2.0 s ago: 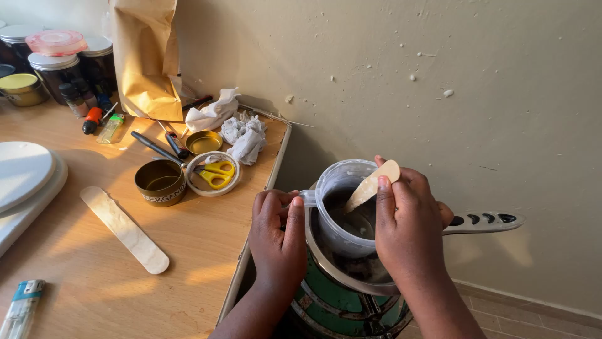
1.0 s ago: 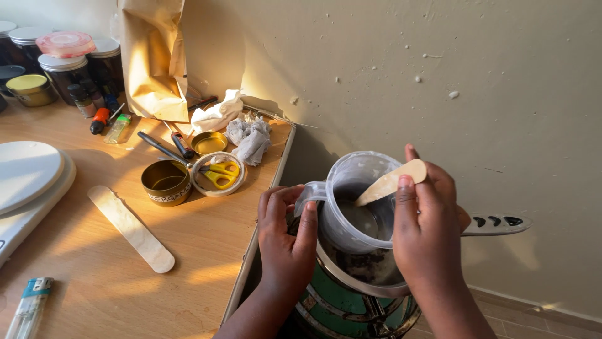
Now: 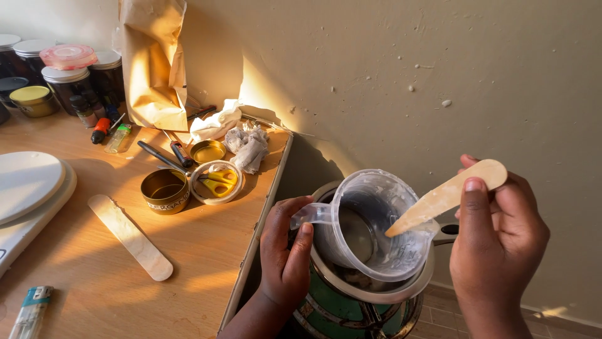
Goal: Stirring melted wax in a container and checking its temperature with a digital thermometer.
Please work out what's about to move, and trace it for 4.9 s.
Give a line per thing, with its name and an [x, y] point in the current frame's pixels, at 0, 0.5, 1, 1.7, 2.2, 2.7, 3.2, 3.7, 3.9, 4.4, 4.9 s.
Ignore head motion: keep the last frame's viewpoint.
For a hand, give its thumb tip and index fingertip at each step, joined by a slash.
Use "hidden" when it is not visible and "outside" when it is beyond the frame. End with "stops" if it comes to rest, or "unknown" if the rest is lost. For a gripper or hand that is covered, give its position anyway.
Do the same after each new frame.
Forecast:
clear plastic measuring jug: [373, 226] [372, 226] [366, 230] [365, 233] [365, 237] stops
wooden stirring stick: [447, 197] [397, 202] [381, 204] [380, 200] [369, 218] [380, 223] [376, 205] [383, 223] [374, 215] [386, 225] [370, 217]
left hand: [305, 226]/[312, 202] [306, 235]/[319, 211] [308, 232]/[318, 223] [313, 231]/[315, 225] stops
right hand: [475, 183]/[462, 182] [420, 194]/[408, 189] [396, 201]/[395, 197] [394, 197]/[391, 189] [390, 209]/[381, 198] [391, 214]/[382, 205] [393, 208]/[385, 196] [398, 213]/[389, 206] [394, 210]/[385, 199] [402, 214]/[390, 207] [389, 214]/[381, 204]

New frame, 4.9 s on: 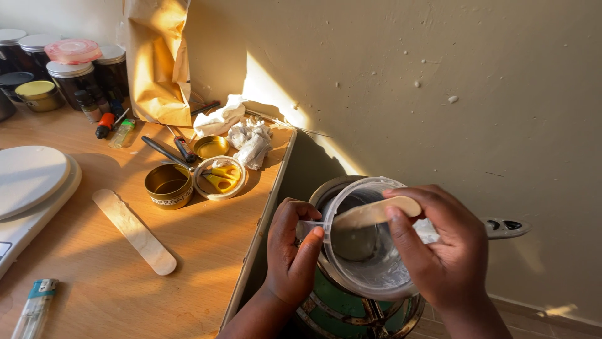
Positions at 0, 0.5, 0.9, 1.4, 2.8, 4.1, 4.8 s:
wooden stirring stick: [375, 213] [393, 211] [378, 214] [386, 221] [388, 209] [378, 223] [391, 215]
right hand: [395, 209]/[387, 199] [407, 203]/[398, 202] [400, 206]/[392, 196] [398, 212]/[391, 212] [402, 208]/[393, 204] [395, 215]/[387, 213] [407, 205]/[400, 202]

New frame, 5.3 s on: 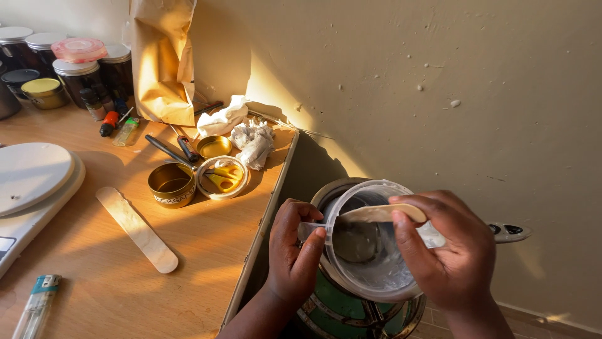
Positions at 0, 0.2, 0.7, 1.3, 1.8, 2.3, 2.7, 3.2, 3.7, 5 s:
wooden stirring stick: [381, 214] [398, 216] [383, 224] [390, 223] [402, 206] [395, 220] [397, 214] [380, 220] [391, 210] [382, 210]
right hand: [402, 212]/[394, 206] [411, 208]/[404, 208] [398, 216]/[390, 214] [407, 214]/[400, 208] [427, 203]/[419, 202] [407, 212]/[398, 213] [409, 210]/[404, 207] [398, 216]/[392, 210] [417, 205]/[408, 203] [402, 211]/[395, 202]

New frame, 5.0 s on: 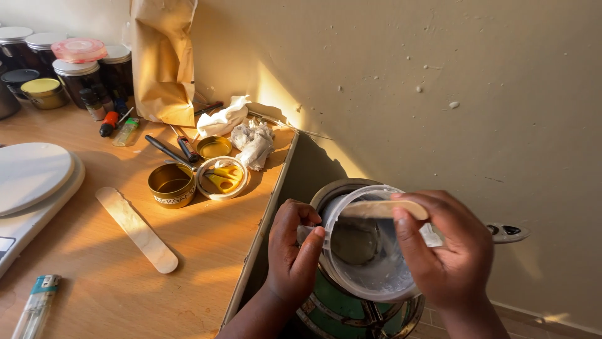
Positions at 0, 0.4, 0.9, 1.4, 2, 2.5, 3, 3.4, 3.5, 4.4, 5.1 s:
wooden stirring stick: [383, 210] [380, 217] [396, 216] [386, 207] [398, 216] [371, 215] [385, 226] [393, 217] [384, 205] [388, 213] [390, 210]
left hand: [319, 228]/[317, 227] [319, 228]/[317, 227] [319, 227]/[318, 225] [317, 226]/[319, 227] [310, 218]/[313, 209] [310, 220]/[301, 197] [310, 221]/[302, 198] [309, 220]/[302, 199] [309, 221]/[302, 199] [308, 213]/[301, 198] [309, 244]/[315, 217]
right hand: [402, 211]/[396, 202] [400, 213]/[393, 207] [410, 207]/[403, 204] [403, 211]/[396, 204] [410, 207]/[405, 209] [389, 216]/[382, 210] [396, 219]/[387, 218] [401, 211]/[394, 210] [403, 206]/[398, 198] [410, 194]/[399, 184] [411, 189]/[398, 185]

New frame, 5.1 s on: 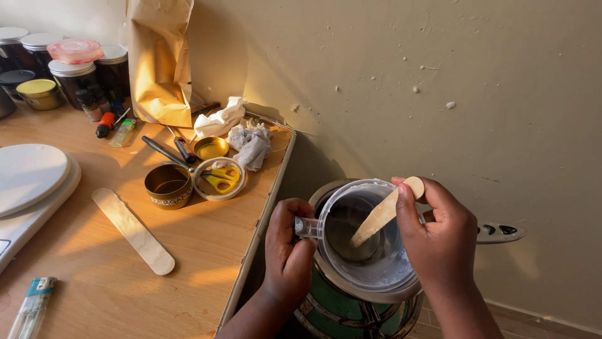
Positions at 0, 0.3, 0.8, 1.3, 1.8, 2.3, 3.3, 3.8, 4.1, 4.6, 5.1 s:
clear plastic measuring jug: [369, 235] [370, 229] [367, 212] [363, 214] stops
wooden stirring stick: [387, 211] [393, 210] [403, 210] [395, 208] stops
left hand: [306, 245]/[312, 218] [306, 229]/[311, 211] [310, 217]/[308, 197] [309, 214]/[309, 193] [310, 215]/[310, 196] stops
right hand: [408, 190]/[395, 185] [416, 185]/[404, 180] [427, 185]/[412, 179] [415, 184]/[401, 182] [412, 186]/[399, 188] stops

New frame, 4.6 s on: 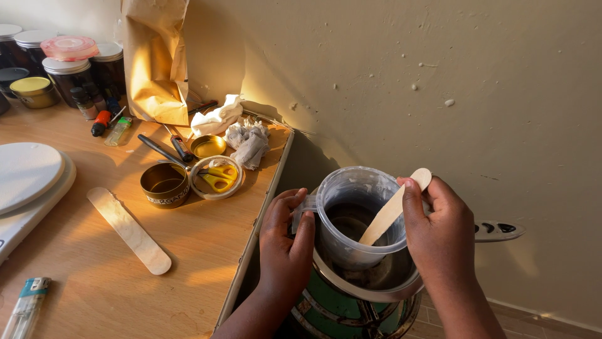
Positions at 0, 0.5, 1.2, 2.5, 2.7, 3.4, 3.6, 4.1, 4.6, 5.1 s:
clear plastic measuring jug: [360, 216] [360, 216] [360, 217] [360, 215] [357, 212] [367, 241] stops
wooden stirring stick: [394, 206] [394, 207] [395, 207] [393, 209] [391, 210] [393, 209] [376, 215] [378, 226] [380, 212] [378, 232]
left hand: [307, 214]/[308, 195] [306, 213]/[308, 198] [307, 214]/[309, 198] [302, 215]/[303, 195] [296, 216]/[297, 204] [308, 224]/[302, 238] stops
right hand: [411, 184]/[397, 187] [410, 184]/[397, 187] [410, 185]/[397, 187] [411, 187]/[399, 186] [412, 185]/[399, 179] [411, 202]/[405, 195] [391, 209]/[385, 196] [384, 216]/[379, 212] [386, 213]/[377, 204] [382, 223]/[373, 221]

